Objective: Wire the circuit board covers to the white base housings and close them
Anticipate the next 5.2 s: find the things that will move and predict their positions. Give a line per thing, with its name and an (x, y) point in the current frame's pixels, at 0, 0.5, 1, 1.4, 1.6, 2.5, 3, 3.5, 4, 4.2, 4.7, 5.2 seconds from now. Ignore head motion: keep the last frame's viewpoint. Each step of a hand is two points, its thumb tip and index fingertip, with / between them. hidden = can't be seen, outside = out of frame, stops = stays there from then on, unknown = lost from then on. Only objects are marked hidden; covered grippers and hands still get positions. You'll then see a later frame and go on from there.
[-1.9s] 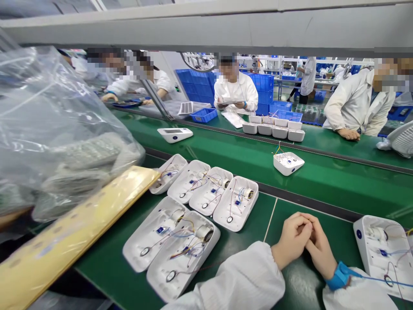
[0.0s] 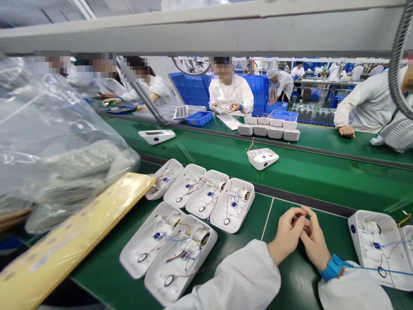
white base housing with wires: (263, 158) (279, 176) (298, 195) (314, 212) (312, 209) (307, 210) (306, 210) (304, 211) (304, 210) (301, 213) (298, 219) (299, 213)
right hand: (298, 223)/(299, 208) (294, 222)/(294, 212) (300, 217)/(298, 212) (331, 212)/(318, 202) (334, 213)/(318, 203) (324, 217)/(314, 206) (321, 218)/(314, 206) (319, 223)/(316, 209) (320, 219)/(315, 206) (321, 217)/(315, 208) (324, 219)/(320, 212) (320, 217)/(316, 207)

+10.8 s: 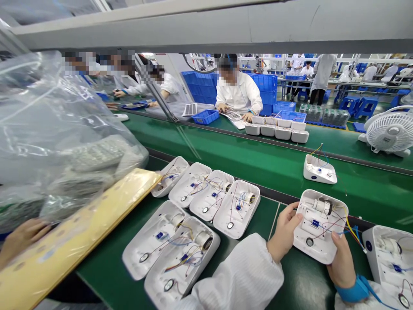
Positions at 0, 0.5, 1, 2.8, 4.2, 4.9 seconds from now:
white base housing with wires: (320, 226) (310, 229) (298, 202) outside outside outside
white base housing with wires: (320, 170) (320, 170) hidden hidden outside outside
left hand: (304, 214)/(305, 205) (297, 212)/(307, 213) (287, 199)/(296, 195) (285, 191)/(287, 190) (289, 194)/(289, 191) (293, 198)/(291, 195)
right hand: (331, 229)/(328, 215) (315, 210)/(318, 197) unknown

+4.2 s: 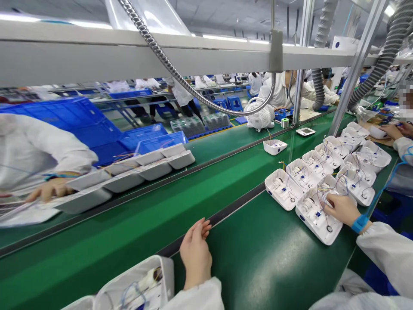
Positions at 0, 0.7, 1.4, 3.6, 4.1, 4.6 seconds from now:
white base housing with wires: (319, 215) (317, 217) (340, 179) stops
white base housing with wires: (336, 188) (336, 188) (329, 188) (287, 28) (245, 37) (235, 33)
right hand: (323, 203)/(331, 207) (316, 190)/(316, 186) (324, 203)/(334, 183) outside (247, 20)/(250, 10) (247, 17)/(257, 23)

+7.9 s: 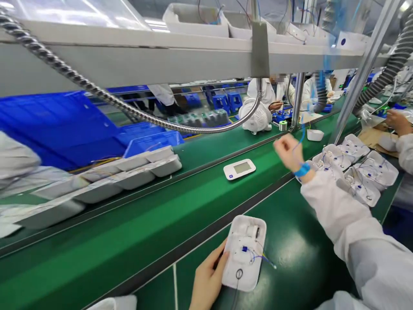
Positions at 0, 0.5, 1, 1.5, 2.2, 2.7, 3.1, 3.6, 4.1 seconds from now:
white base housing with wires: (244, 251) (250, 246) (256, 240) stops
white cover with green circuit board: (239, 169) (248, 174) (258, 180) (205, 266) (177, 282) (206, 271) (216, 270) (215, 272) (213, 274)

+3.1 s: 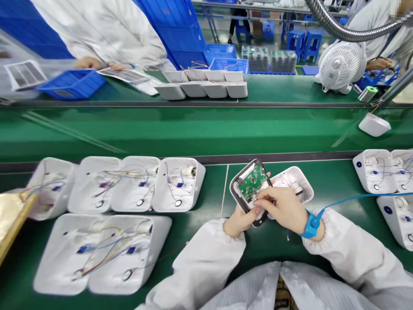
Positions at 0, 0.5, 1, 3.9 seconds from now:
left hand: (258, 207)/(258, 187) (260, 210)/(262, 191) (260, 211)/(261, 185) (246, 201)/(263, 180)
right hand: (256, 202)/(254, 204) (256, 200)/(256, 204) (256, 200)/(259, 206) (305, 230)/(286, 224)

